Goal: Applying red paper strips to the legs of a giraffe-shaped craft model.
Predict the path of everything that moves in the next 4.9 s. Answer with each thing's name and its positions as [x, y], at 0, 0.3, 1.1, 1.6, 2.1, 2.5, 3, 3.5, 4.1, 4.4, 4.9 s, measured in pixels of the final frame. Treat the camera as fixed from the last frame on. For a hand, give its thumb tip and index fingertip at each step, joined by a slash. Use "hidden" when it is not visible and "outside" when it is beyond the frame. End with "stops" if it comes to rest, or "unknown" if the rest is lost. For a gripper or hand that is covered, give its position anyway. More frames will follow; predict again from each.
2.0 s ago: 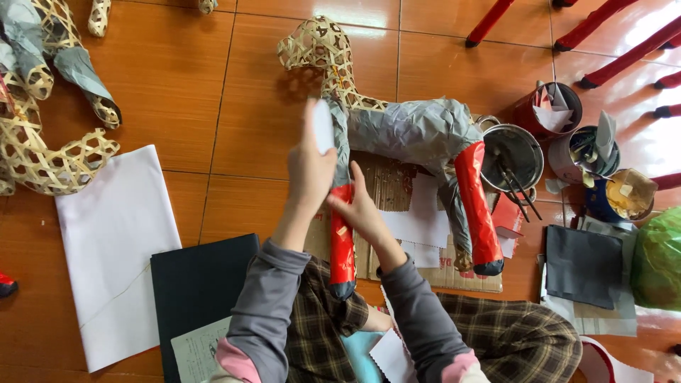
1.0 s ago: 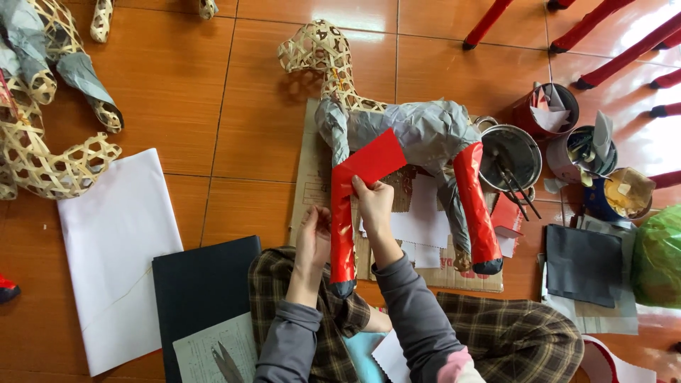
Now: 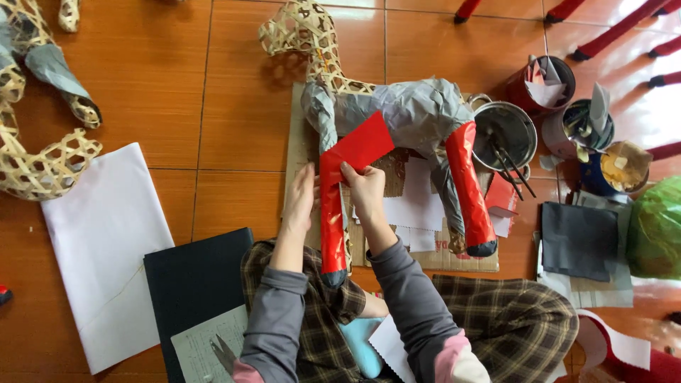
short red paper strip: [358, 147] [357, 150] [353, 160] [352, 162] [359, 161] [340, 168] [319, 171] [313, 164] [327, 160] stops
thin glue brush: [508, 173] [508, 173] [508, 173] [508, 173] [508, 173] [508, 173] [508, 173] [508, 173] [508, 173] [506, 155] [500, 169]
left hand: [313, 164]/[314, 163] [341, 161]/[322, 152] [342, 165]/[323, 154] [346, 165]/[326, 155] [341, 160]/[328, 152] [341, 167]/[320, 155] [328, 159]/[320, 151] [323, 176]/[275, 167] [324, 165]/[324, 158] stops
right hand: [337, 163]/[338, 169] [338, 161]/[339, 167] [343, 210]/[337, 205] [375, 210]/[363, 206] [358, 167]/[362, 176] [374, 173]/[364, 188] [324, 152]/[341, 145] [316, 165]/[321, 160] [377, 180]/[387, 139] [508, 172]/[510, 173] [515, 198]/[506, 185]

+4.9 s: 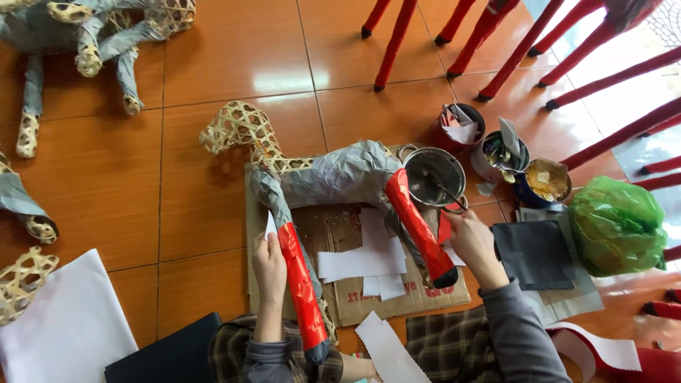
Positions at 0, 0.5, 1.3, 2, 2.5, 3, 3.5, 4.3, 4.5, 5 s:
bamboo and paper giraffe model: [325, 179] [324, 180] [319, 184] [316, 183] [315, 185] [315, 185] [315, 185] [310, 186] stops
short red paper strip: [275, 227] [272, 230] [267, 234] [264, 236] [268, 237] [272, 234] [272, 234] [277, 221] [279, 220] [275, 226]
thin glue brush: [434, 206] [428, 208] [367, 221] [304, 241] [303, 228] [320, 244] [435, 192] [439, 210] stops
left hand: [271, 235]/[275, 230] [268, 235]/[272, 228] [263, 237]/[264, 220] [263, 243]/[255, 223] [276, 251]/[260, 222] [235, 242]/[260, 225] [228, 244]/[257, 223] [229, 243]/[253, 222] [245, 239]/[248, 221] [286, 249]/[294, 250]
right hand: [454, 229]/[445, 219] [442, 225]/[441, 226] [390, 239]/[380, 235] [334, 255]/[327, 250] [329, 243]/[324, 238] [330, 255]/[319, 251] [447, 202]/[451, 193] [277, 225]/[290, 229] [279, 222]/[292, 227] [279, 223]/[285, 231]

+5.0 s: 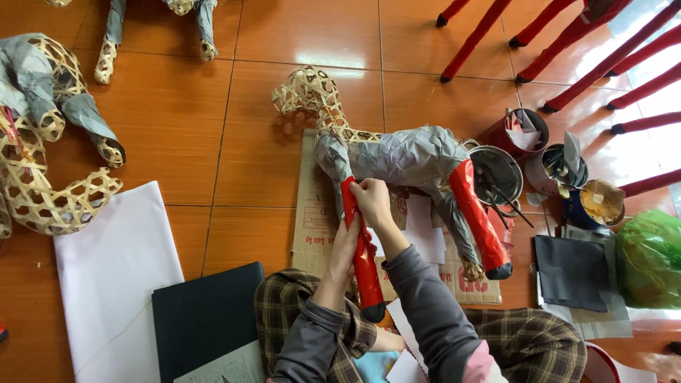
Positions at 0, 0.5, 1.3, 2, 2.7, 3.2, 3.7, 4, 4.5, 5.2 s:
bamboo and paper giraffe model: [389, 157] [391, 153] [396, 149] [401, 153] [405, 159] [415, 165] [352, 65] [328, 140] [325, 151] [309, 158]
short red paper strip: [348, 188] [348, 188] [352, 189] [350, 195] [355, 197] [369, 172] [418, 149] [395, 193] [379, 205] [363, 208]
left hand: [359, 211]/[360, 215] [357, 210]/[355, 211] [360, 210]/[362, 212] [383, 250]/[381, 247] [350, 258]/[363, 247] [383, 268]/[384, 264] [284, 302]/[333, 295] [397, 250]/[382, 223] [374, 226]/[360, 211] [369, 247]/[373, 246]
right hand: [350, 186]/[353, 196] [353, 186]/[355, 194] [357, 158]/[342, 185] [339, 164]/[340, 182] [370, 164]/[347, 183] [386, 221]/[378, 213] [451, 249]/[412, 251] [377, 286]/[385, 250] [453, 285]/[451, 278] [557, 266]/[562, 267]

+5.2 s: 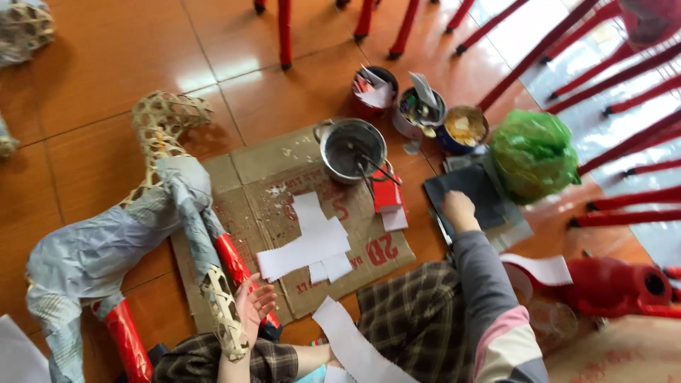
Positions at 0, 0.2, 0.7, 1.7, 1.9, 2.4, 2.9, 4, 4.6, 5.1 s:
bamboo and paper giraffe model: [119, 232] [111, 240] [99, 244] [104, 254] [104, 254] [104, 254] [104, 254] [92, 255] [99, 254] [99, 255]
black paper square: [468, 197] [468, 197] [465, 199] [284, 315] [281, 313] [249, 333] [230, 342] [227, 334] [248, 340] [256, 328]
left hand: [244, 282]/[257, 275] [248, 273]/[260, 268] [250, 273]/[260, 267] [243, 336]/[238, 318] [227, 337]/[208, 321] [203, 378]/[226, 351] [189, 376]/[211, 350] [212, 357]/[209, 342] [203, 330]/[209, 321] [228, 323]/[219, 314]
right hand: [441, 205]/[446, 203] [425, 211]/[442, 197] [432, 213]/[440, 207] [293, 311]/[288, 300] [288, 305]/[287, 298] [268, 323]/[264, 315] [272, 343]/[243, 302] [205, 324]/[216, 309] [205, 322]/[210, 303] [251, 281]/[241, 279]

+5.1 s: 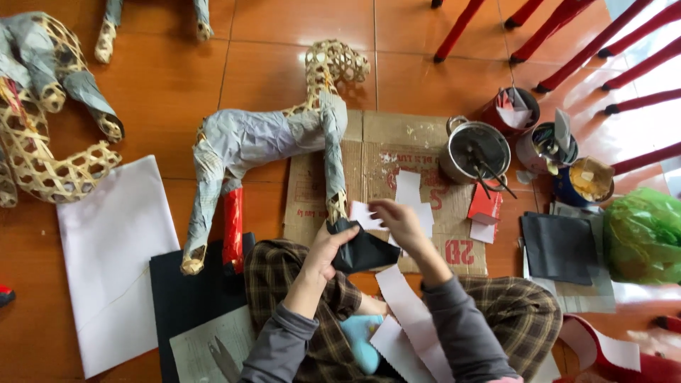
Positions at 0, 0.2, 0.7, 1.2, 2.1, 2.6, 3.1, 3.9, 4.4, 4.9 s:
bamboo and paper giraffe model: [275, 135] [275, 134] [276, 136] [274, 133] [276, 138] [277, 140] [286, 138] [286, 132] [284, 127] [287, 118]
black paper square: [360, 249] [362, 248] [354, 245] [349, 239] [340, 252] [341, 254] [345, 254] [345, 251] [343, 251] [340, 247]
long red paper strip with white back: [413, 317] [413, 317] [413, 317] [413, 317] [413, 317] [413, 317] [404, 304] [421, 309] [526, 228] [509, 191]
left hand: [364, 226]/[350, 219] [364, 223]/[349, 217] [360, 220]/[349, 215] [359, 224]/[350, 219] [353, 226]/[349, 233] [356, 231]/[348, 235] [360, 235]/[362, 225] [360, 235]/[361, 226] [358, 233]/[356, 233] [356, 230]/[360, 220]
right hand: [377, 209]/[368, 204] [399, 266]/[388, 255] [353, 245]/[362, 252] [348, 239]/[353, 228] [337, 222]/[345, 210] [337, 246]/[348, 209] [405, 322]/[407, 286] [439, 289]/[434, 264] [507, 168]/[493, 146] [462, 167]/[454, 160]

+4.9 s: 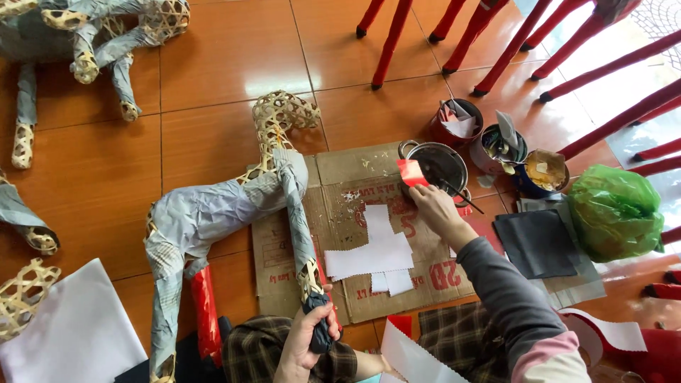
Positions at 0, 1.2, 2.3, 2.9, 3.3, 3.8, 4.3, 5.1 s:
bamboo and paper giraffe model: [228, 205] [230, 213] [234, 223] [234, 223] [234, 223] [235, 225] [230, 220] [232, 215]
black paper square: [318, 323] [324, 325] [330, 344] [330, 344] [330, 344] [338, 352] [338, 346] [338, 337]
long red paper strip with white back: [473, 223] [474, 271] [404, 339] [386, 308] [394, 321] [398, 322] [401, 320] [403, 314]
left hand: [330, 304]/[333, 288] [335, 306]/[332, 301] [313, 331]/[316, 335] [300, 330]/[306, 337] [311, 323]/[313, 326] [343, 327]/[309, 302] [338, 314]/[314, 295] [324, 311]/[319, 290]
right hand: [423, 200]/[414, 195] [402, 207]/[392, 180] [355, 360]/[342, 354] [356, 311]/[358, 312] [356, 315]/[355, 307] [359, 308]/[358, 304] [323, 329]/[323, 291] [306, 301]/[312, 298]

